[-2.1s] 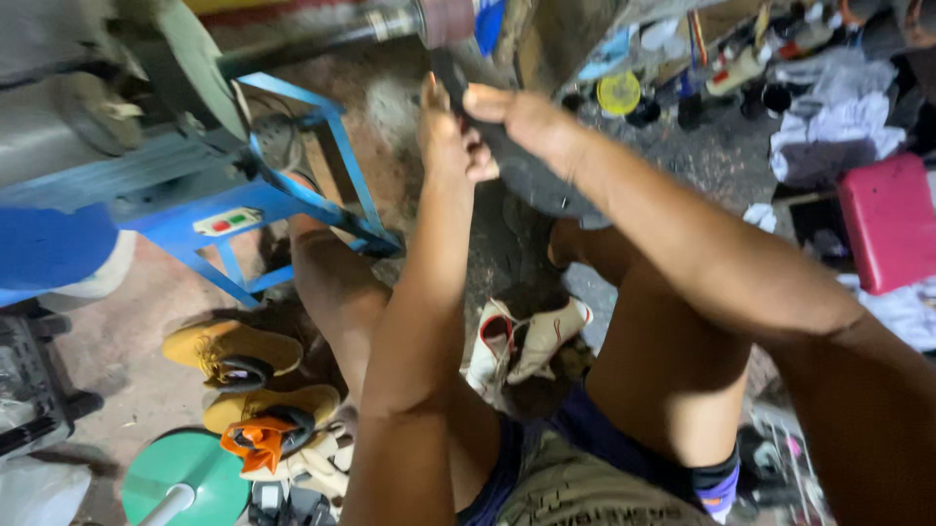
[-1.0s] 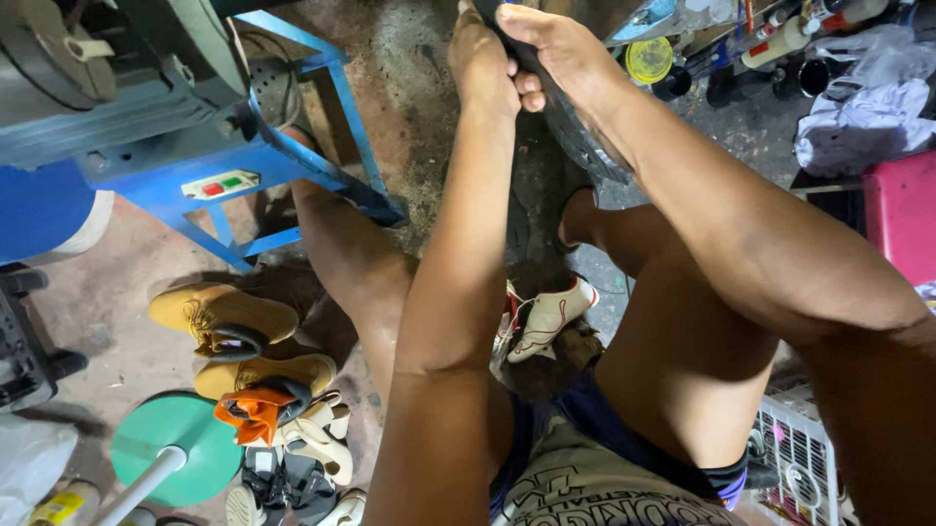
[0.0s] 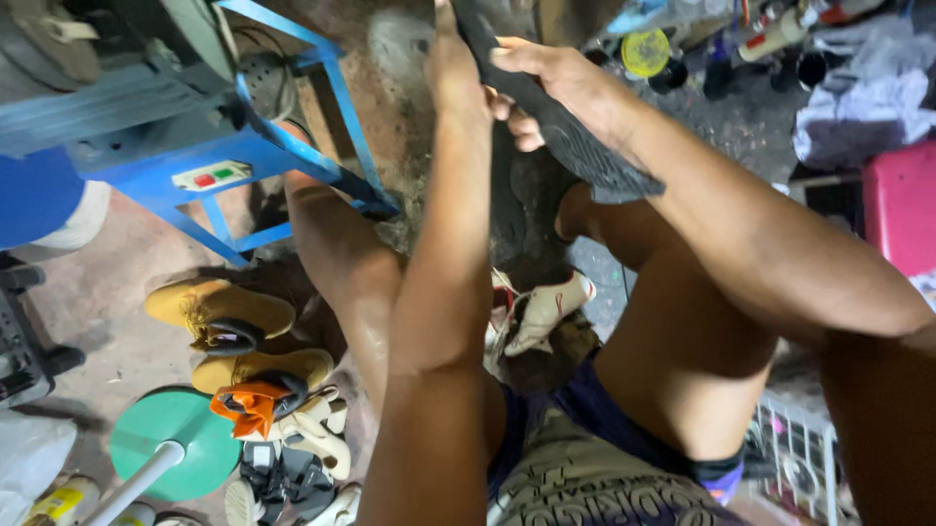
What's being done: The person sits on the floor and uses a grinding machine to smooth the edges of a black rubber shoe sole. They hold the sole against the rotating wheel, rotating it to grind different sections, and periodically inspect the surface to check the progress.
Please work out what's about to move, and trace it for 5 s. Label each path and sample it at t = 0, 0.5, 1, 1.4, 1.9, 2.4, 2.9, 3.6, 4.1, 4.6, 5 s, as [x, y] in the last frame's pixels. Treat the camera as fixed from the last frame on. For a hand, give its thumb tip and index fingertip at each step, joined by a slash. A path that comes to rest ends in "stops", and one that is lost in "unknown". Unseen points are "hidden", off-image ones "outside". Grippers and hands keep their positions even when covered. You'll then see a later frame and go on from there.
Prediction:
black rubber shoe sole: [541, 111] [537, 86] [539, 73] [539, 77] [548, 89] [556, 98] [550, 109] [550, 98] [556, 109] [552, 111] [533, 95]
left hand: outside/[476, 15] outside/[480, 6] outside outside outside outside/[483, 6] [456, 10]/[485, 29] outside/[479, 16] [468, 8]/[485, 24] unknown
right hand: [498, 48]/[493, 64] [492, 12]/[494, 62] outside/[480, 36] [486, 10]/[488, 41] [490, 13]/[497, 46] [501, 23]/[508, 54] [492, 26]/[493, 72] [503, 29]/[493, 58] [508, 22]/[501, 72] [508, 23]/[505, 78] [492, 29]/[482, 58]

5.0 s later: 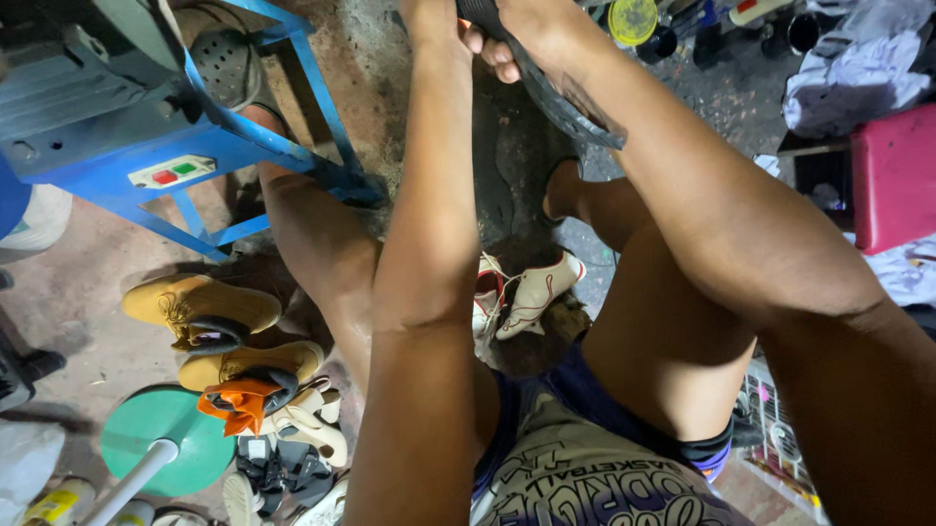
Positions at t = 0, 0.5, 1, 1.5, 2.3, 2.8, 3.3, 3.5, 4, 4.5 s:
black rubber shoe sole: [526, 70] [531, 82] [544, 97] [549, 111] [536, 125] [527, 84] [533, 104] [536, 109] [539, 119] [558, 149]
right hand: outside/[469, 27] outside/[480, 32] outside/[491, 41] [506, 3]/[497, 41] [498, 17]/[483, 55] outside/[490, 45] outside/[486, 32] outside/[491, 41] [506, 9]/[495, 50] [527, 37]/[512, 71]

